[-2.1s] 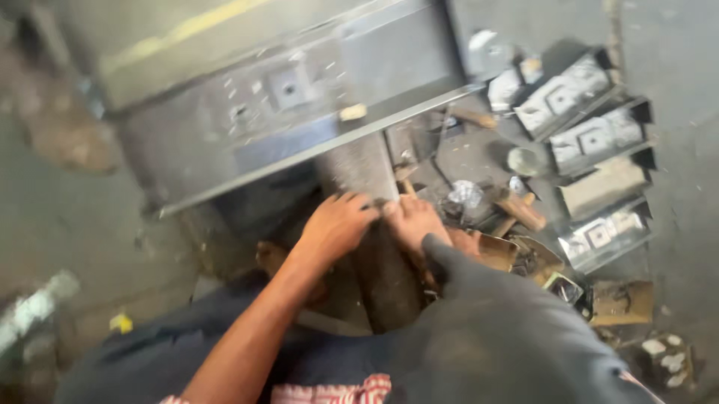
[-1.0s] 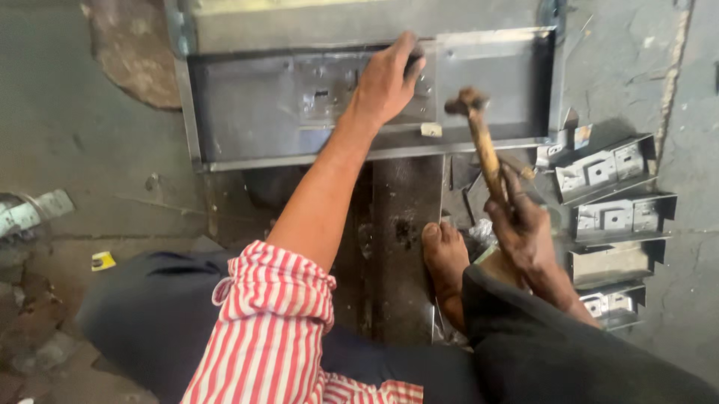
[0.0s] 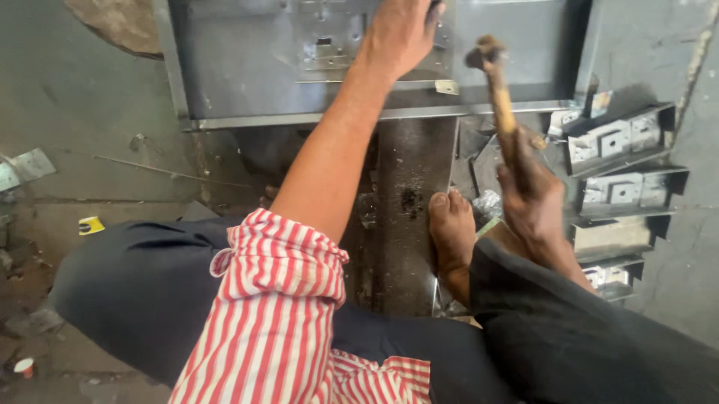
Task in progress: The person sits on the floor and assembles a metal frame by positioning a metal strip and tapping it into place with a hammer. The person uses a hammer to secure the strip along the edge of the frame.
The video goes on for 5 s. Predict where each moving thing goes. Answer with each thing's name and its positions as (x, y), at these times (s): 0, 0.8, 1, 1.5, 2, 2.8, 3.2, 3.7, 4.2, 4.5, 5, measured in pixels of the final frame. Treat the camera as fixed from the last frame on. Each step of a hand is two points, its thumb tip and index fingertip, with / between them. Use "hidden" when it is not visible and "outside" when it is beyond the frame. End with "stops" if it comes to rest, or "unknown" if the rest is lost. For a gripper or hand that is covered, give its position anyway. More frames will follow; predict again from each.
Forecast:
wooden-handled hammer: (502, 110) (465, 174) (465, 174) (465, 174) (465, 174) (465, 174) (465, 174) (465, 174) (491, 182) (515, 147) (508, 96)
metal channel strip with lock plates: (368, 45) (368, 45) (368, 45) (382, 26) (384, 23) (378, 22) (377, 19) (378, 12) stops
small dark metal punch: hidden outside outside (294, 81) (297, 75) (296, 79) (289, 79) (378, 30) (452, 2) (446, 8) (446, 11)
right hand: (503, 168)/(521, 129) (479, 122)/(487, 107) (461, 98)/(478, 74) (453, 95)/(467, 70) (455, 93)/(464, 75) (453, 91)/(464, 77) (452, 89)/(462, 73) (477, 142)/(493, 126) (501, 208)/(507, 195) (517, 184)/(518, 168) (516, 155)/(530, 109)

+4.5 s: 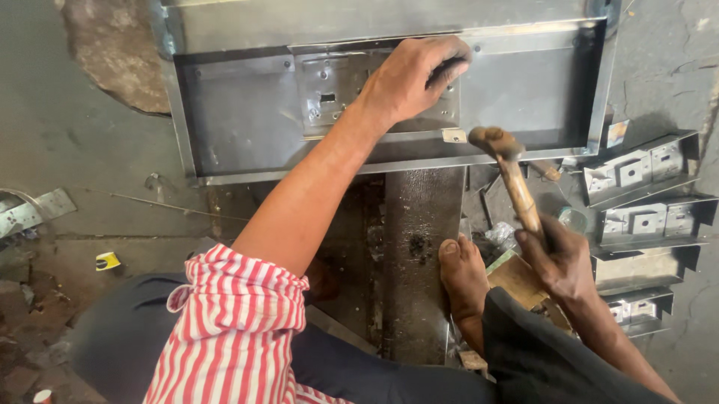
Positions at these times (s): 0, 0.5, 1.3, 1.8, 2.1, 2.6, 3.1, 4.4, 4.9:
wooden-handled hammer: (520, 196) (509, 150) (519, 162) (523, 157) (574, 148) (684, 172) (529, 143) (693, 103) (610, 139)
small dark metal punch: (444, 70) (443, 73) (436, 108) (434, 87) (429, 51) (432, 57) (438, 92) hidden hidden
left hand: (466, 69)/(464, 57) (463, 71)/(467, 58) (442, 121)/(448, 114) (430, 105)/(467, 73) (429, 62)/(441, 47) (427, 66)/(441, 55) (437, 103)/(452, 88) unknown
right hand: (523, 235)/(524, 218) (519, 207)/(531, 163) (515, 218)/(522, 220) (529, 219)/(524, 219) (533, 212)/(539, 207) (559, 216)/(556, 214) (527, 206)/(540, 201) (440, 228)/(441, 224) (463, 223)/(464, 220)

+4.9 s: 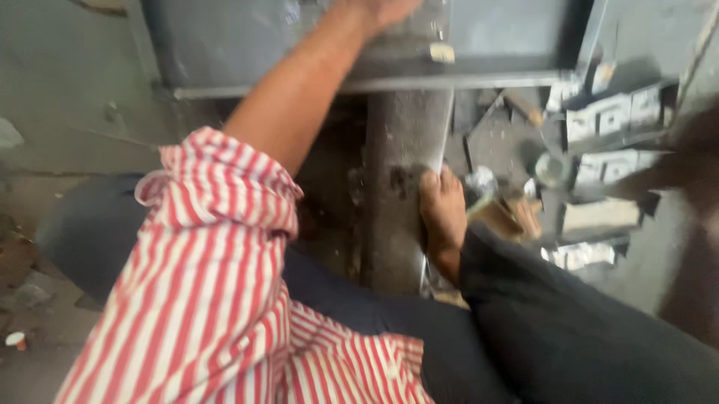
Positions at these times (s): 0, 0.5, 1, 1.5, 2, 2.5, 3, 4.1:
wooden-handled hammer: (601, 98) (533, 126) (470, 188) stops
large grey sheet-metal frame: (371, 22) (371, 22) (371, 22) (366, 21) outside (405, 7) (443, 28) outside
metal channel strip with lock plates: (371, 17) (371, 17) (371, 17) (371, 17) (387, 23) (398, 32) (447, 21) hidden
small dark metal punch: hidden outside (406, 5) (281, 92) hidden hidden hidden hidden
right hand: (450, 180)/(450, 179) (526, 173)/(538, 169) (478, 200)/(492, 179) (408, 289)/(402, 274) (457, 106)/(469, 71) (464, 83)/(463, 72) (404, 212)/(393, 197) (427, 34)/(446, 8)

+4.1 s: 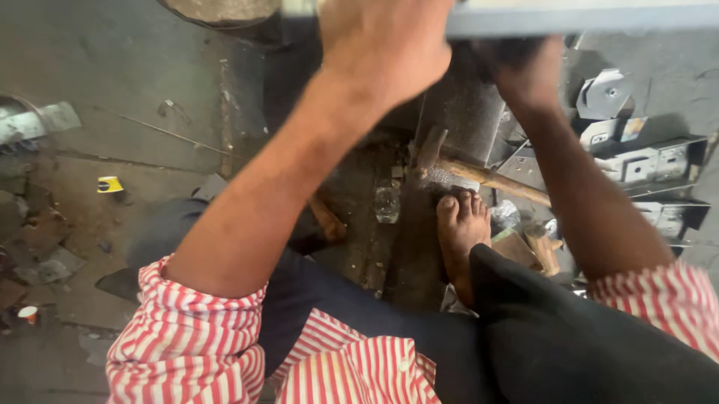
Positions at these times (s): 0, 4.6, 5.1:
wooden-handled hammer: (494, 181) (517, 110) (583, 90)
large grey sheet-metal frame: (517, 13) (507, 67) (507, 67)
left hand: (427, 54)/(435, 37) (444, 84)/(439, 16) (448, 81)/(431, 28)
right hand: (482, 52)/(502, 30) (534, 187)/(551, 148) (554, 157)/(572, 114)

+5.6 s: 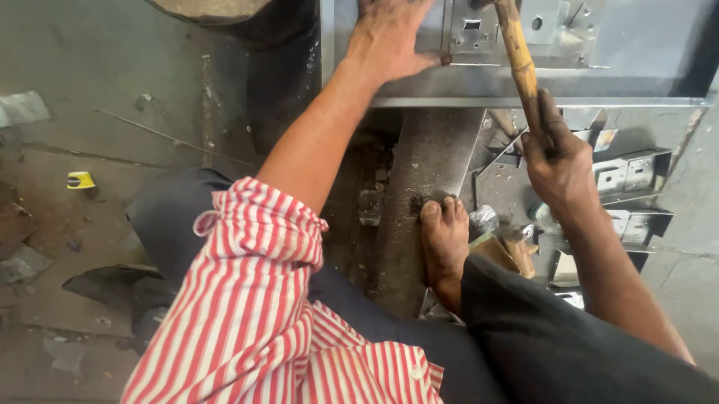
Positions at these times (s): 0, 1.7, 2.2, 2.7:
wooden-handled hammer: (522, 67) (516, 71) (532, 50) (505, 66)
left hand: (438, 51)/outside (449, 7)/outside (444, 29)/outside (445, 32)/outside
right hand: (525, 140)/(543, 96) (515, 138)/(535, 92) (542, 138)/(559, 90) (514, 129)/(513, 96)

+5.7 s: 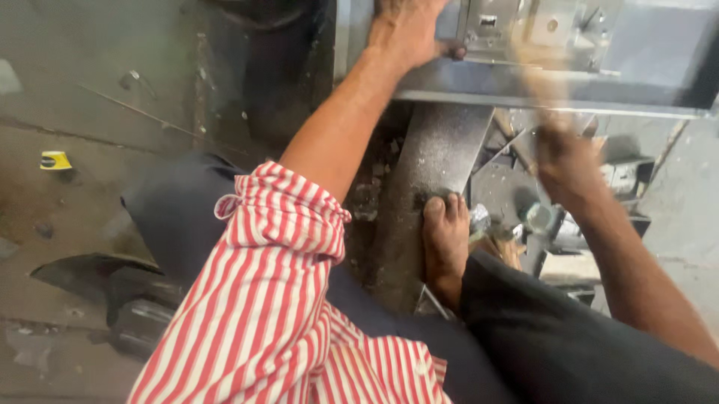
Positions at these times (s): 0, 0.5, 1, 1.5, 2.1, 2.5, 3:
wooden-handled hammer: (545, 90) (531, 81) (498, 176) (508, 167) stops
large grey sheet-metal frame: (522, 39) (522, 39) (522, 39) (533, 66) (545, 30) (542, 22) (537, 5)
metal channel strip with lock plates: (539, 29) (539, 29) (539, 29) (552, 55) (591, 19) (587, 12) hidden
right hand: (544, 138)/(547, 133) (551, 131)/(550, 142) (521, 196)/(531, 180) (442, 232)/(428, 207) (461, 198)/(456, 180) (466, 180)/(458, 165) (477, 55)/(497, 39)

